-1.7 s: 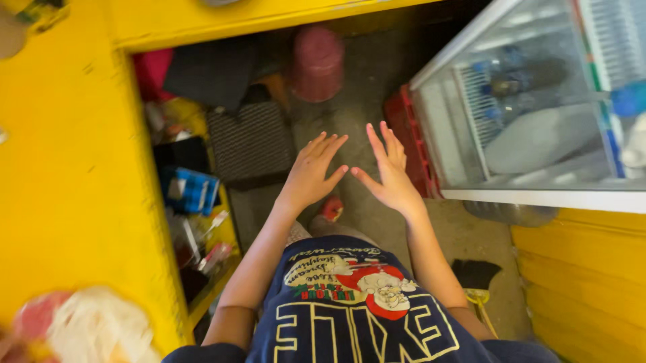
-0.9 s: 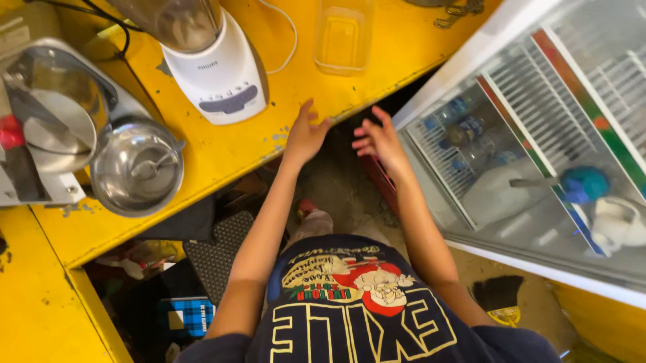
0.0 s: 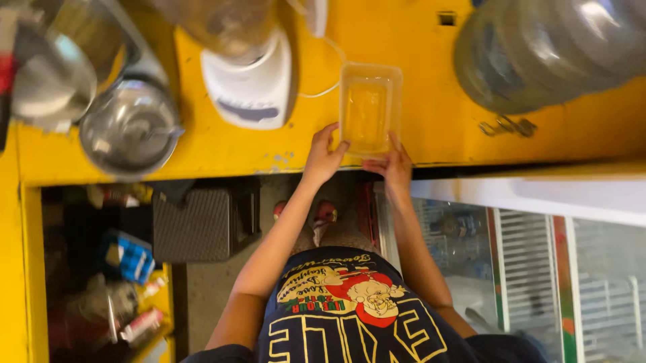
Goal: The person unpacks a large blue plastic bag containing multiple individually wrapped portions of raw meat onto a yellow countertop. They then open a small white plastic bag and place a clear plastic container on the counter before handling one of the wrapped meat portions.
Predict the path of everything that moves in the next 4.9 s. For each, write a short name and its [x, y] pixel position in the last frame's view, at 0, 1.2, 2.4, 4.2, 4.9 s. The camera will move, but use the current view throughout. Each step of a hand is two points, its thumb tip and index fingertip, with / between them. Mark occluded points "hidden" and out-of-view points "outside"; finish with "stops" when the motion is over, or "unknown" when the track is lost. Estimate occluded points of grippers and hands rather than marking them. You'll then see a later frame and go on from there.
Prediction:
clear plastic container: [369, 109] outside outside outside outside
left hand: [348, 143]/[337, 121] outside outside outside outside
right hand: [393, 147]/[390, 130] [36, 300]/[15, 298] outside outside outside

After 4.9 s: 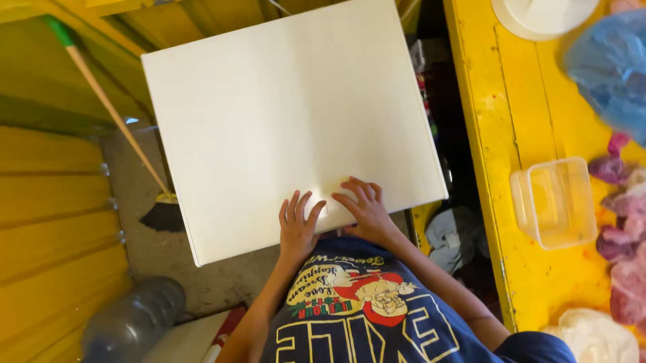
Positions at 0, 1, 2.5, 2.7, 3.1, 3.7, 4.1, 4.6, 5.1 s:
clear plastic container: [555, 204] [555, 204] [555, 204] [555, 204] [555, 204] [572, 240] [605, 284] outside outside
white chest freezer lid: [293, 129] [355, 145] stops
meat portion in knotted clear wrap: [630, 277] [630, 277] [630, 277] [630, 277] [631, 278] outside outside outside outside
left hand: [319, 227]/[323, 199] [505, 321]/[536, 314] [576, 259]/[589, 248] [575, 262]/[581, 249] [556, 189]/[579, 164] [541, 223]/[559, 181] [553, 266]/[573, 224] [609, 316]/[612, 290] [630, 313]/[626, 298]
right hand: [346, 227]/[334, 192] [521, 322]/[552, 318] [591, 277]/[598, 273] [570, 258]/[555, 255] [568, 263]/[564, 264] [572, 286]/[571, 291] [569, 301]/[565, 307] [598, 318]/[599, 315] outside/[635, 340]

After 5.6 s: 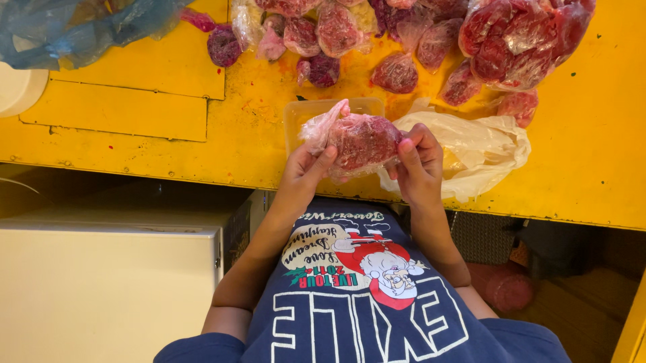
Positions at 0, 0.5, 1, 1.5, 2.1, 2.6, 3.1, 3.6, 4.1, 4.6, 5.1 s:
meat portion in knotted clear wrap: [363, 142] [370, 142] [362, 149] [355, 166] [387, 133] [413, 134] [400, 119] [408, 134] [416, 141] [415, 144] [434, 157]
small white plastic bag: [462, 153] [462, 153] [462, 153] [462, 153] [462, 153] [462, 153] [451, 154] [501, 158] [506, 156] stops
left hand: [331, 152]/[339, 127] [338, 150]/[346, 125] [327, 146]/[339, 133] [325, 112]/[337, 90] [371, 154]/[374, 115] [387, 155]/[392, 122] [374, 145]/[368, 114] [384, 152]/[378, 125] [382, 151]/[382, 152] [384, 151]/[385, 158] [385, 160]/[381, 149]
right hand: [409, 143]/[408, 153] [424, 140]/[412, 152] [385, 156]/[380, 130] [369, 169]/[365, 147] [389, 139]/[394, 120] [415, 144]/[410, 126] [430, 134]/[433, 115] [454, 141]/[465, 124] [415, 146]/[409, 131] [422, 146]/[406, 128] [437, 163]/[435, 142]

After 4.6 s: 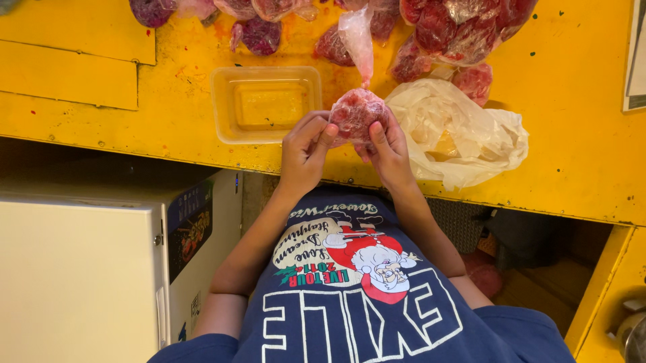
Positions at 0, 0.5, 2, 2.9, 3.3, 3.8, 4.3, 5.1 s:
meat portion in knotted clear wrap: [359, 116] [379, 129] [385, 130] [373, 132] [382, 130] [379, 138] [375, 143] [359, 137]
left hand: [336, 126]/[339, 134] [336, 135]/[333, 124] [355, 148]/[348, 148] [347, 152]/[343, 162] [354, 154]/[338, 124] [359, 160]/[348, 131] [343, 141]/[338, 130] [331, 138]/[349, 114]
right hand: [377, 122]/[363, 104] [392, 140]/[391, 118] [401, 138]/[396, 117] [398, 135]/[376, 113] [399, 138]/[389, 119] [394, 144]/[390, 125] [385, 146]/[388, 125] [397, 139]/[397, 158]

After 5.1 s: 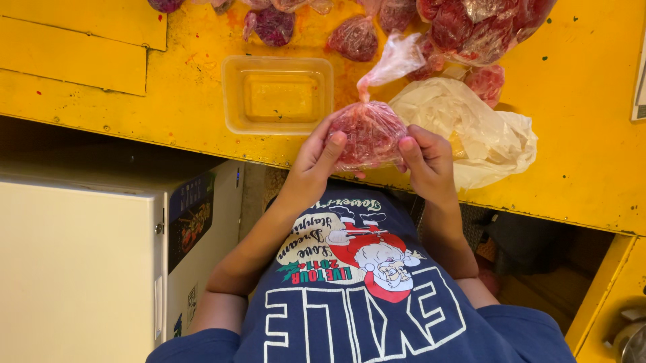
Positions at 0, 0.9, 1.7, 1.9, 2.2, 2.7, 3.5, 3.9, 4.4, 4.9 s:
meat portion in knotted clear wrap: [367, 134] [372, 139] [366, 134] [363, 132] [363, 134] [363, 129] [364, 133] [376, 119] [384, 119] [388, 127]
left hand: [340, 134]/[358, 110] [366, 152]/[363, 109] [368, 147]/[360, 101] [364, 147]/[357, 102] [362, 148]/[360, 104] [355, 141]/[355, 102] [354, 143]/[358, 107] [359, 130]/[353, 90] [370, 107]/[375, 89] [379, 117]/[376, 108]
right hand: [406, 138]/[404, 157] [393, 134]/[407, 122] [387, 127]/[393, 128] [387, 128]/[390, 128] [390, 129]/[392, 133] [386, 129]/[394, 125] [385, 127]/[386, 128] [393, 131]/[399, 111] [401, 125]/[404, 109] [405, 132]/[405, 113]

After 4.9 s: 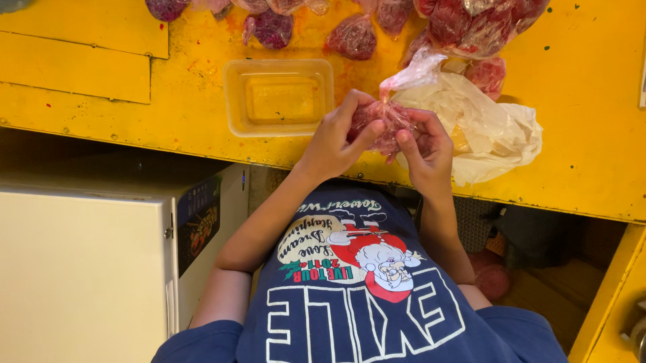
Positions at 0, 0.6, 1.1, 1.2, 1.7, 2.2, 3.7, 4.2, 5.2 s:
left hand: [374, 118]/[370, 109] [370, 112]/[366, 107] [376, 127]/[373, 107] [368, 117]/[368, 105] [362, 113]/[365, 106] [356, 106]/[362, 111] [350, 136]/[359, 147] [363, 131]/[356, 117] [369, 125]/[361, 115]
right hand: [401, 132]/[401, 113] [397, 134]/[398, 114] [407, 132]/[402, 111] [396, 138]/[400, 108] [387, 130]/[393, 101] [381, 146]/[395, 95] [408, 126]/[392, 102] [399, 137]/[411, 112] [379, 135]/[387, 109]

